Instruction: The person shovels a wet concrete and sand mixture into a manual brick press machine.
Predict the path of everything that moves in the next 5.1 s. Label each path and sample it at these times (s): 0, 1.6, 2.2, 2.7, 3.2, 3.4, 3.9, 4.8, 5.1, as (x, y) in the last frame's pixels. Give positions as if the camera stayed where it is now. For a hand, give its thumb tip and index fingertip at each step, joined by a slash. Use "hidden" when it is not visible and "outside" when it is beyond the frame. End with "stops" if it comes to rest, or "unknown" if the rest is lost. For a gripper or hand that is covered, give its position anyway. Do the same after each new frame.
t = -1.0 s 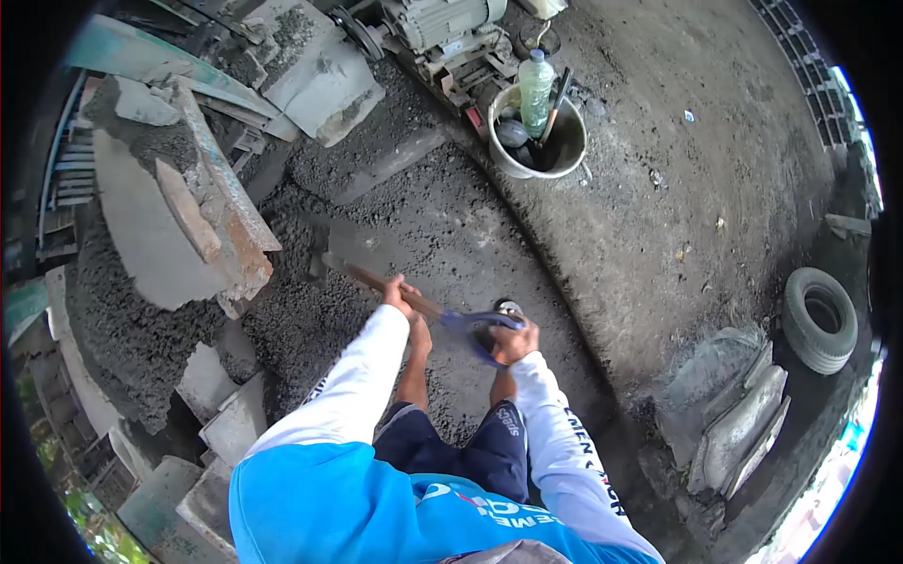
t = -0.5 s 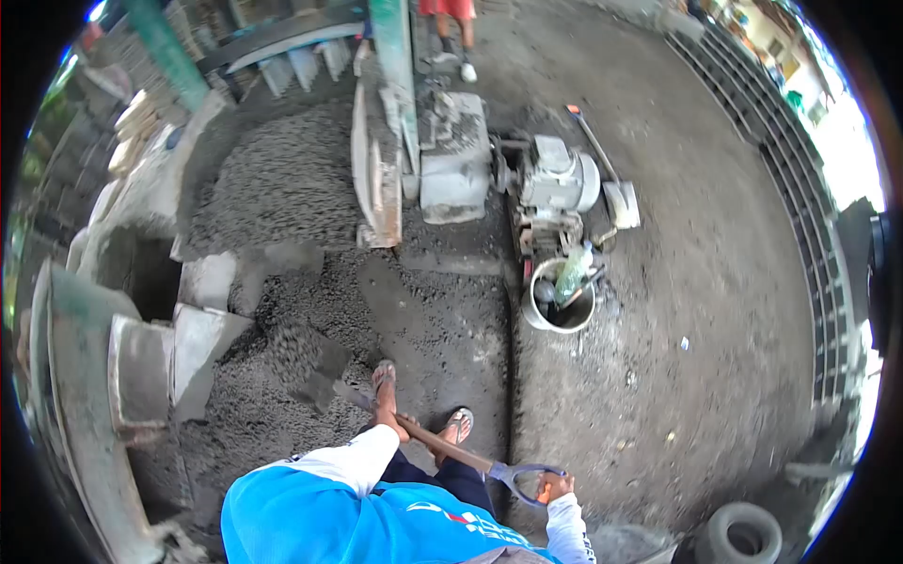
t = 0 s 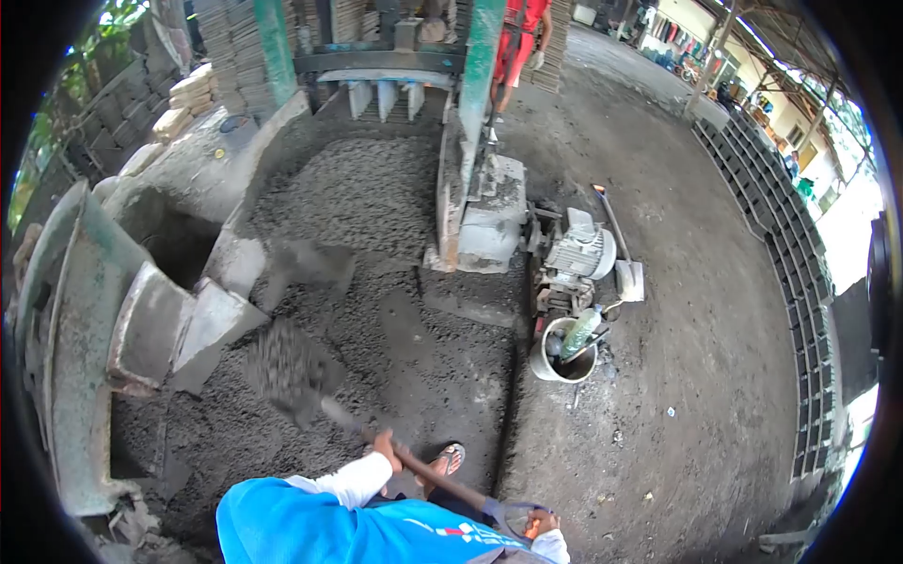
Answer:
shovel with wooden shaft and blue handle: (384, 444) (304, 449) (323, 481) (360, 281) (354, 256) (361, 260) (362, 266) (295, 217) (216, 201)
left hand: (387, 428)/(389, 436) (303, 435)/(305, 440) (330, 467)/(332, 471) (364, 279)/(363, 299) (343, 313)/(346, 326) (292, 418)/(297, 426) (298, 418)/(308, 435) (266, 171)/(285, 178) (222, 173)/(226, 181)
right hand: (530, 511)/(530, 516) (407, 460)/(409, 459) (459, 511)/(466, 515) (479, 488)/(485, 491) (396, 485)/(396, 481) (404, 484)/(405, 476) (379, 476)/(388, 462) (504, 415)/(509, 410) (325, 328)/(354, 344)

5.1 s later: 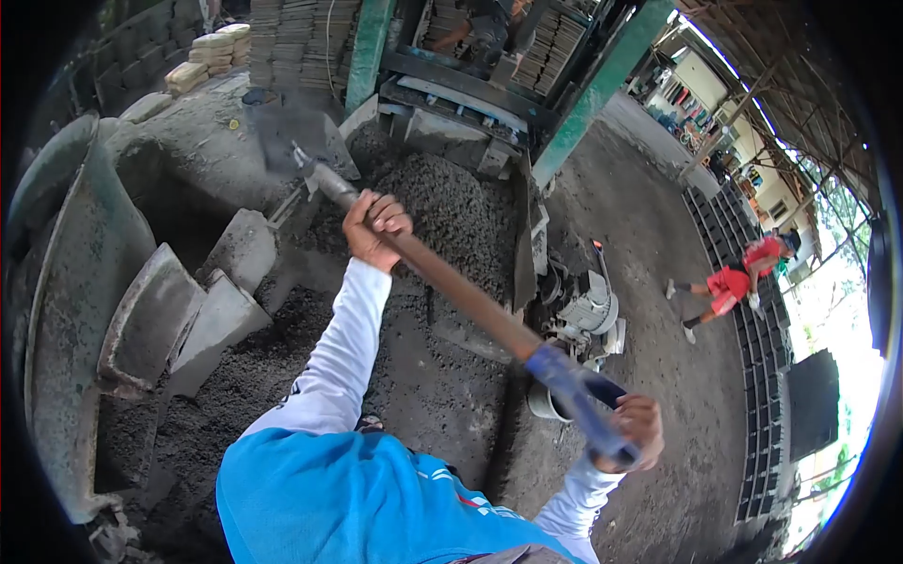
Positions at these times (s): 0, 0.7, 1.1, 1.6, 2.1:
shovel with wooden shaft and blue handle: (409, 250) (414, 361) (462, 414) (479, 303) (468, 352)
left hand: (362, 192)/(366, 204) (438, 360)/(434, 366) (501, 431)/(493, 438) (487, 264)/(479, 268) (499, 359)/(490, 364)
right hand: (612, 419)/(622, 426) (517, 513)/(513, 507) outside (523, 475)/(515, 477) (507, 531)/(503, 530)

